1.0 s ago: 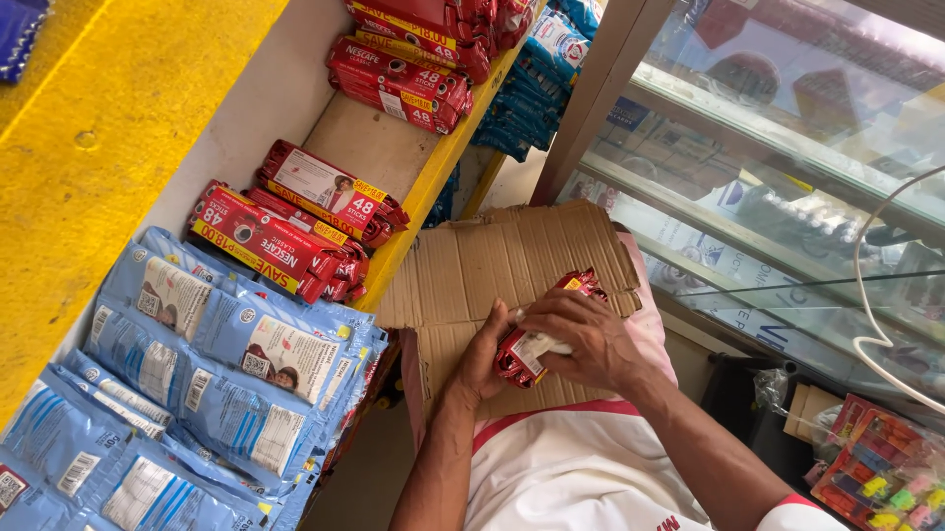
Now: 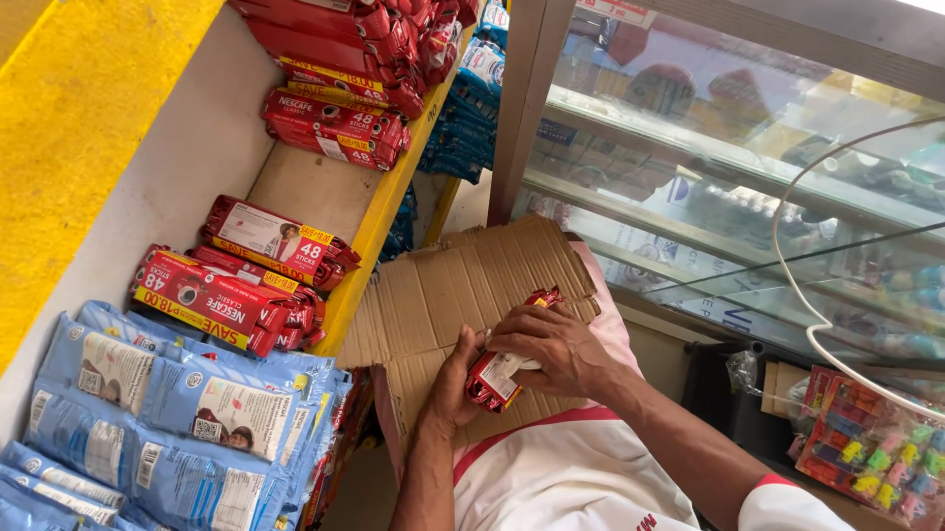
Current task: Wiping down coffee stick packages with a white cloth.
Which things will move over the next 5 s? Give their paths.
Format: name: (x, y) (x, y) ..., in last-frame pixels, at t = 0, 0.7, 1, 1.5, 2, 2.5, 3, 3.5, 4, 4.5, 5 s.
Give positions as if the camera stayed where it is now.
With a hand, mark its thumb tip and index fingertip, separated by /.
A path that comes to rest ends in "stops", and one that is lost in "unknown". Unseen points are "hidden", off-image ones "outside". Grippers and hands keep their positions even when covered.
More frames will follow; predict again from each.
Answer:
red Nescafe coffee stick package: (515, 351) (518, 343) (509, 332) (509, 337) (503, 313) (500, 317) (502, 305) (472, 316) (465, 301) (466, 291) (495, 290)
white cloth: (512, 363) (527, 314) (506, 326) (497, 352) (493, 343) (510, 293) (495, 316) (466, 350) (480, 315) (480, 304) (509, 308)
left hand: (461, 327)/(511, 331) (497, 340)/(489, 325) (538, 398)/(481, 326) (502, 392)/(471, 334) (507, 391)/(458, 330) (500, 372)/(463, 339) (473, 480)/(410, 446) outside (346, 519)/(310, 505) outside (460, 416)/(400, 375)
right hand: (520, 375)/(493, 343) (527, 329)/(515, 289) (509, 343)/(497, 301) (505, 368)/(483, 325) (500, 362)/(481, 328) (504, 306)/(498, 273) (496, 327)/(483, 297) (467, 359)/(452, 336) (473, 322)/(468, 304) (474, 306)/(458, 281) (499, 314)/(493, 290)

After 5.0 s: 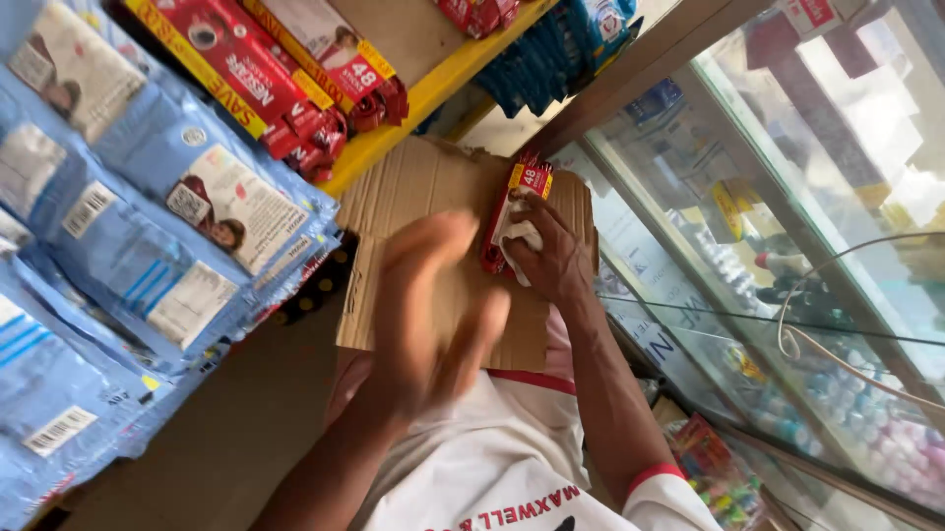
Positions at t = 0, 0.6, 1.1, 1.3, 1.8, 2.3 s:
red Nescafe coffee stick package: (517, 217) (508, 188) (519, 214) (528, 223) stops
white cloth: (520, 240) (530, 219) (555, 213) (564, 208) (561, 202) (558, 199)
left hand: (494, 304)/(456, 234) (483, 175)/(501, 184) (505, 196)/(521, 195) (513, 201)/(530, 205) (514, 196)/(539, 202) (502, 198)/(527, 212)
right hand: (508, 241)/(514, 216) (521, 223)/(522, 191) (537, 219)/(546, 190) (552, 215)/(569, 180) (552, 204)/(573, 164) (544, 210)/(568, 170)

